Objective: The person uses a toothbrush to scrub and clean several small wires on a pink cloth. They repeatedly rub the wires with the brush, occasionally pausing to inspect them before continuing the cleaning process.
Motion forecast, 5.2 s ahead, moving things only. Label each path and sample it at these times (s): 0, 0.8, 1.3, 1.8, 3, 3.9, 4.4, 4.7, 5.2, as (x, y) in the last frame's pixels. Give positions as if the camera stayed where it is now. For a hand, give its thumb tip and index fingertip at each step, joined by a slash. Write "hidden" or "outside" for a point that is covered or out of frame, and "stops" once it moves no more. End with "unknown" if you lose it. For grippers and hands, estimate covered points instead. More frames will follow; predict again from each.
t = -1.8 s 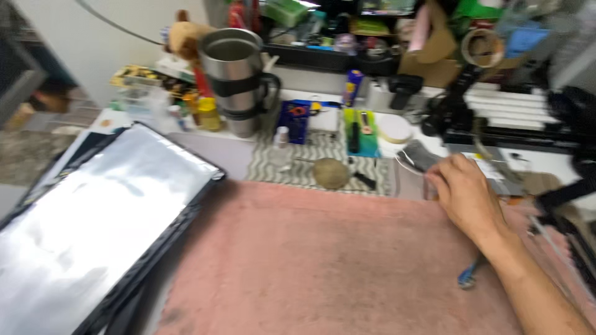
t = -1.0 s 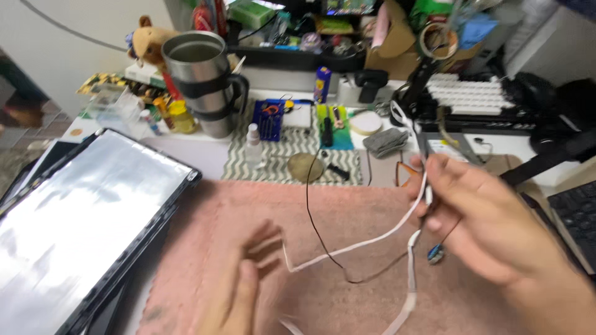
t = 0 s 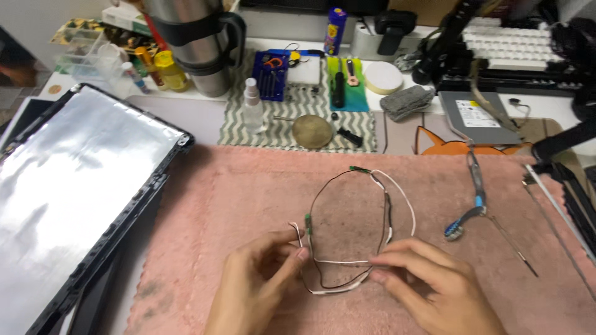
black and white antenna wires: (359, 233) (359, 234) (365, 225) (354, 236) (360, 226) (365, 219) (367, 220) (367, 212) (368, 209)
blue and gray toothbrush: (479, 199) (479, 199) (512, 233) (382, 242) (380, 241) (381, 234) (386, 229) (392, 226) (395, 232)
left hand: (306, 253)/(305, 238) (282, 250)/(307, 247) (337, 264)/(347, 270) (339, 273)/(336, 312) (332, 265)/(329, 249) (344, 274)/(344, 267) (341, 271)/(340, 261) (340, 268)/(344, 257) (334, 273)/(333, 246)
right hand: (378, 275)/(369, 263) (510, 222)/(509, 208) (482, 228)/(494, 220) (407, 246)/(372, 234) (347, 266)/(359, 254) (332, 260)/(345, 253) (341, 246)/(353, 246) (336, 248)/(347, 246) (335, 257)/(342, 257)

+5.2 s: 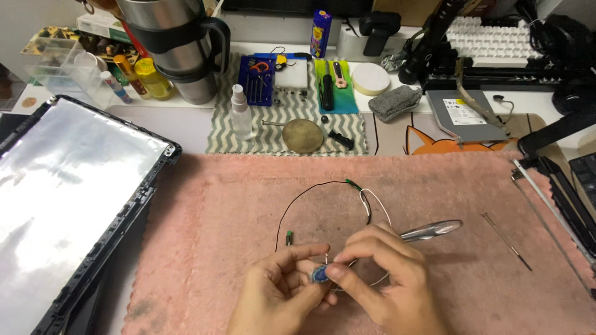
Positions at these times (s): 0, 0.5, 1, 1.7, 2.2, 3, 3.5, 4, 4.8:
black and white antenna wires: (361, 212) (363, 214) (359, 224) (356, 228) (353, 228) (298, 256) (321, 231) (326, 238) (321, 237)
blue and gray toothbrush: (391, 244) (400, 242) (422, 229) (422, 236) (418, 242) (382, 251) (363, 257) (360, 256) (373, 242)
left hand: (331, 281)/(328, 252) (334, 278)/(336, 260) (340, 283)/(329, 241) (344, 293)/(326, 244) (320, 266)/(319, 236) (289, 236)/(299, 240) (263, 232)/(295, 234) (266, 235)/(294, 242) (289, 271)/(303, 220)
right hand: (331, 266)/(338, 266) (330, 259)/(344, 259) (353, 239)/(361, 237) (348, 243)/(357, 249) (347, 254)/(353, 247) (330, 252)/(335, 253) (291, 268)/(298, 268) (290, 286)/(296, 282) (318, 264)/(320, 261)

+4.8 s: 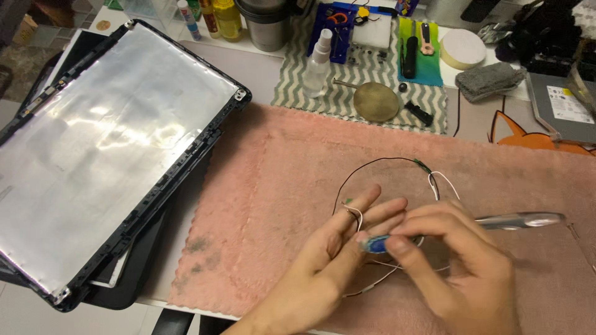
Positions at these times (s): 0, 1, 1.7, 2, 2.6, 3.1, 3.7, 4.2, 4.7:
black and white antenna wires: (405, 209) (400, 250) (385, 221) (350, 235) (379, 209) (395, 194) (396, 195) (398, 194) (391, 189)
blue and gray toothbrush: (466, 227) (496, 181) (417, 244) (421, 235) (503, 236) (496, 263) (496, 259) (506, 244) (506, 249)
left hand: (367, 238)/(380, 189) (348, 211)/(370, 181) (272, 179)/(311, 198) (246, 170)/(281, 195) (347, 210)/(366, 210) (351, 228)/(374, 218) (351, 228)/(371, 222) (343, 224)/(364, 226) (360, 230)/(376, 219)
right hand: (392, 238)/(393, 235) (413, 181)/(424, 182) (346, 266)/(352, 261) (341, 265)/(343, 255) (395, 246)/(413, 192) (404, 231)/(406, 227) (416, 242)/(416, 234) (437, 256)/(431, 214) (419, 256)/(414, 222)

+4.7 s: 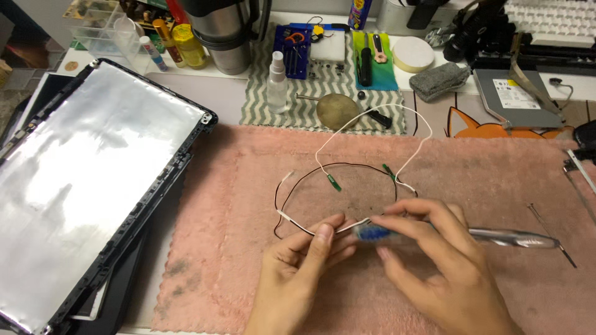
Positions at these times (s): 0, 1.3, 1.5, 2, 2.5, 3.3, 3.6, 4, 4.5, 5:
black and white antenna wires: (354, 191) (356, 186) (346, 198) (340, 214) (334, 208) (330, 211) (338, 217) (335, 223) (336, 220) (345, 218)
blue and gray toothbrush: (456, 234) (432, 237) (436, 230) (437, 238) (430, 216) (436, 220) (461, 224) (429, 216) (462, 253) (479, 255)
left hand: (328, 232)/(346, 221) (318, 230)/(348, 216) (301, 217)/(337, 213) (326, 230)/(344, 221) (314, 230)/(337, 217) (321, 227)/(340, 222) (315, 222)/(334, 223) (330, 270)/(313, 248) (343, 245)/(353, 233) (357, 244)/(368, 228)
right hand: (384, 250)/(374, 219) (360, 240)/(357, 232) (391, 244)/(384, 206) (360, 259)/(357, 245) (348, 239)/(347, 215) (359, 248)/(350, 235) (386, 266)/(393, 224) (375, 257)/(368, 233) (361, 247)/(373, 236) (386, 245)/(393, 230)

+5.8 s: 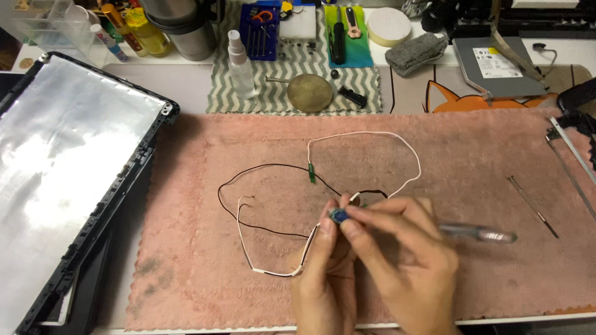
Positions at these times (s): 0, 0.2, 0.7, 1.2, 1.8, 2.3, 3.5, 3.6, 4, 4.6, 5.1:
black and white antenna wires: (317, 203) (321, 210) (317, 214) (322, 216) (329, 220) (334, 222) (330, 232) (331, 233) (334, 232) (331, 231) (336, 220)
blue and gray toothbrush: (424, 227) (483, 197) (430, 225) (423, 234) (431, 253) (439, 256) (432, 262) (434, 264) (442, 276) (434, 272) (424, 260)
left hand: (330, 228)/(339, 205) (325, 229)/(343, 210) (336, 244)/(349, 218) (356, 255)/(354, 248) (360, 259)/(354, 256) (355, 258)/(350, 257) (361, 271)/(352, 261) (360, 267)/(352, 260) (352, 260)/(348, 260) (347, 257)/(342, 255) (356, 272)/(351, 259)
right hand: (345, 231)/(350, 210) (424, 193)/(435, 167) (364, 243)/(369, 235) (356, 256)/(359, 230) (362, 258)/(358, 244) (376, 274)/(367, 249) (375, 277)/(368, 250) (379, 279)/(368, 253) (396, 323)/(374, 270) (391, 321)/(367, 265) (382, 278)/(363, 250)

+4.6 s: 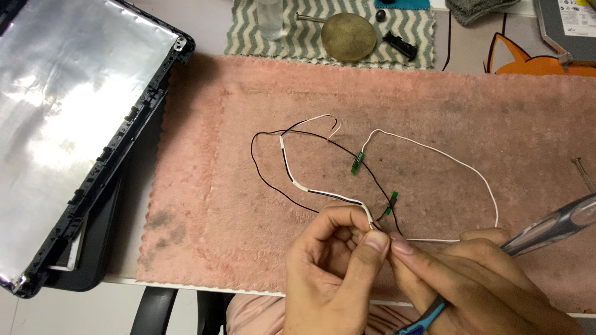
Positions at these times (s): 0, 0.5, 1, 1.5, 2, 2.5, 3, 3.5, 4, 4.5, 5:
black and white antenna wires: (363, 203) (371, 191) (366, 203) (377, 188) (376, 190) (377, 190) (368, 199) (365, 196) (375, 185) (368, 185) (365, 189)
blue and gray toothbrush: (486, 262) (477, 248) (481, 265) (481, 249) (443, 261) (435, 258) (449, 253) (487, 240) (491, 237) (486, 239) (492, 239)
left hand: (381, 233)/(375, 231) (390, 251)/(385, 236) (380, 235)/(374, 232) (384, 245)/(384, 227) (391, 247)/(388, 239) (390, 237)/(388, 231) (405, 247)/(398, 222) (382, 233)/(387, 222) (349, 224)/(384, 216) (387, 233)/(382, 210) (375, 216)/(374, 207)
right hand: (423, 307)/(403, 245) (418, 260)/(402, 228) (424, 296)/(396, 246) (401, 240)/(405, 227) (383, 258)/(386, 246) (381, 265)/(369, 248) (408, 248)/(400, 229) (398, 218)/(407, 219) (416, 220)/(421, 217) (401, 223)/(410, 222) (401, 230)/(395, 225)

